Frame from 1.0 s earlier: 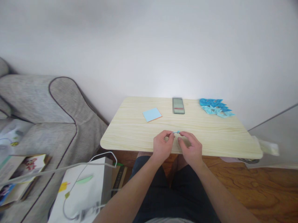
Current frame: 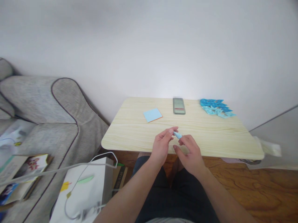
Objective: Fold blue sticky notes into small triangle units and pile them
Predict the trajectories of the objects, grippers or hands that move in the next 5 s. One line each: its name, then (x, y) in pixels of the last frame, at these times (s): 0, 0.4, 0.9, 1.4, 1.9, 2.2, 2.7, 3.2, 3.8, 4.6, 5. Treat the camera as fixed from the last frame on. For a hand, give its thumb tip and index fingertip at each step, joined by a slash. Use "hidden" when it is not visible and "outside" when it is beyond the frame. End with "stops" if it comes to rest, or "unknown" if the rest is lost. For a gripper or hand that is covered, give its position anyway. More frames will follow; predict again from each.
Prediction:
folded light blue sticky note: (178, 135) (180, 136) (180, 136) (183, 139) (184, 137) (183, 136) (184, 137) (185, 140) (185, 142) (185, 147) (185, 147)
left hand: (172, 130)/(177, 128) (176, 130)/(179, 129) (176, 131)/(179, 129) (179, 134)/(182, 131) (180, 135)/(183, 131) (179, 133)/(181, 130) (181, 140)/(181, 129) (182, 142)/(185, 137) (185, 145)/(185, 139) (184, 143)/(183, 140) (185, 145)/(187, 144)
right hand: (177, 147)/(175, 143) (177, 147)/(176, 139) (173, 152)/(174, 143) (178, 157)/(175, 139) (187, 142)/(186, 145) (184, 145)/(183, 143) (189, 141)/(189, 137) (190, 141)/(189, 140) (189, 142)/(190, 140) (189, 146)/(188, 144) (188, 147)/(188, 146)

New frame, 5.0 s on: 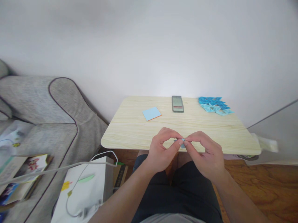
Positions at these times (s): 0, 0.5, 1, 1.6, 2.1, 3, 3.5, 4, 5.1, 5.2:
folded light blue sticky note: (183, 143) (181, 140) (182, 140) (181, 139) (181, 139) (180, 138) (177, 137) (178, 137) (181, 134) (181, 134)
left hand: (183, 142)/(185, 140) (178, 136)/(178, 135) (179, 138)/(179, 137) (178, 135)/(178, 135) (177, 134)/(176, 133) (177, 135)/(176, 135) (173, 131)/(172, 131) (174, 133)/(173, 132) (177, 135)/(177, 138) (177, 136)/(177, 139)
right hand: (187, 144)/(186, 142) (186, 143)/(185, 141) (187, 143)/(186, 140) (188, 140)/(186, 139) (180, 143)/(182, 148) (178, 144)/(179, 151) (177, 144)/(178, 150) (179, 144)/(181, 150) (182, 139)/(181, 141) (181, 140)/(182, 146)

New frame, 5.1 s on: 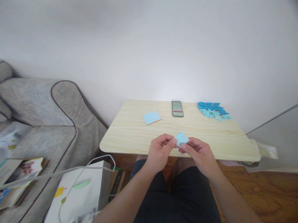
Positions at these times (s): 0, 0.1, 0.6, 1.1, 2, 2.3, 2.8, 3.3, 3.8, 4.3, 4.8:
folded light blue sticky note: (181, 139) (181, 139) (182, 144) (185, 143) (184, 142) (182, 141) (180, 144) (180, 142) (177, 146) stops
left hand: (177, 140)/(177, 143) (177, 141)/(177, 144) (179, 144)/(179, 147) (185, 149)/(183, 150) (182, 145)/(182, 148) (180, 144)/(179, 148) (179, 143)/(178, 144) (176, 144)/(179, 139) (175, 149)/(179, 146) (176, 148)/(177, 148) (174, 145)/(173, 146)
right hand: (182, 145)/(181, 146) (181, 145)/(182, 151) (184, 143)/(183, 139) (188, 140)/(187, 141) (187, 144)/(185, 143) (185, 148)/(185, 151) (187, 147)/(186, 150) (186, 144)/(183, 143) (184, 149)/(180, 146) (182, 148)/(180, 148) (183, 146)/(182, 146)

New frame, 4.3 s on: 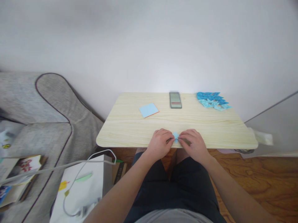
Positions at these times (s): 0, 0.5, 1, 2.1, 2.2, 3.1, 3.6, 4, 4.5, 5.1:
folded light blue sticky note: (176, 136) (176, 138) (176, 137) (176, 138) (176, 139) (180, 136) (182, 135) (178, 136) stops
left hand: (174, 140)/(175, 140) (172, 137)/(172, 137) (172, 135)/(170, 136) (171, 138)/(175, 137) (171, 140)/(175, 137) (175, 138)/(175, 129) (177, 135)/(177, 130) (172, 135)/(176, 134) (171, 135)/(175, 135) (174, 138)/(173, 137)
right hand: (180, 140)/(178, 139) (181, 138)/(180, 138) (180, 136)/(181, 137) (184, 140)/(177, 136) (183, 143)/(176, 136) (179, 137)/(179, 136) (182, 133)/(185, 132) (182, 134)/(182, 133) (182, 138)/(178, 136) (181, 138)/(181, 137)

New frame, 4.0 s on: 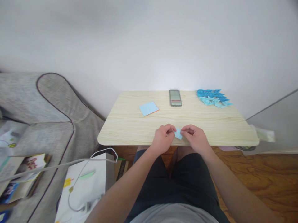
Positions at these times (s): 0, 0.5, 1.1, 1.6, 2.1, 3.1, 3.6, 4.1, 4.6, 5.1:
left hand: (172, 133)/(176, 132) (171, 133)/(175, 133) (174, 136)/(173, 135) (174, 135)/(174, 135) (172, 133)/(172, 134) stops
right hand: (182, 132)/(182, 131) (182, 136)/(178, 134) (181, 136)/(181, 135) (180, 137)/(177, 135) (181, 134)/(180, 135) (176, 135)/(177, 135) (179, 136)/(179, 136) (181, 135)/(182, 136) (182, 136)/(180, 132) (181, 138)/(174, 132)

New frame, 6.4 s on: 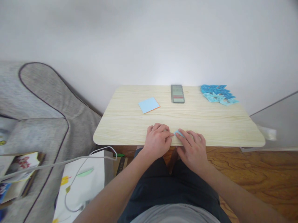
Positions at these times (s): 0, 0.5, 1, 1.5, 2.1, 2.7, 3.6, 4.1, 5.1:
folded light blue sticky note: (178, 133) (176, 133) (176, 139) (181, 133) (179, 126) (180, 127) (178, 128) stops
left hand: (169, 137)/(174, 136) (168, 136)/(174, 136) (170, 141)/(174, 141) (176, 138)/(178, 133) (176, 128)/(177, 129) (176, 127)/(177, 124) (177, 130)/(178, 125) (177, 128)/(176, 127) (176, 128)/(177, 127)
right hand: (181, 145)/(176, 134) (182, 147)/(176, 134) (182, 150)/(176, 139) (185, 134)/(183, 132) (183, 129)/(182, 126) (180, 133)/(179, 130) (181, 129)/(179, 129) (181, 129)/(179, 129) (184, 127)/(184, 127)

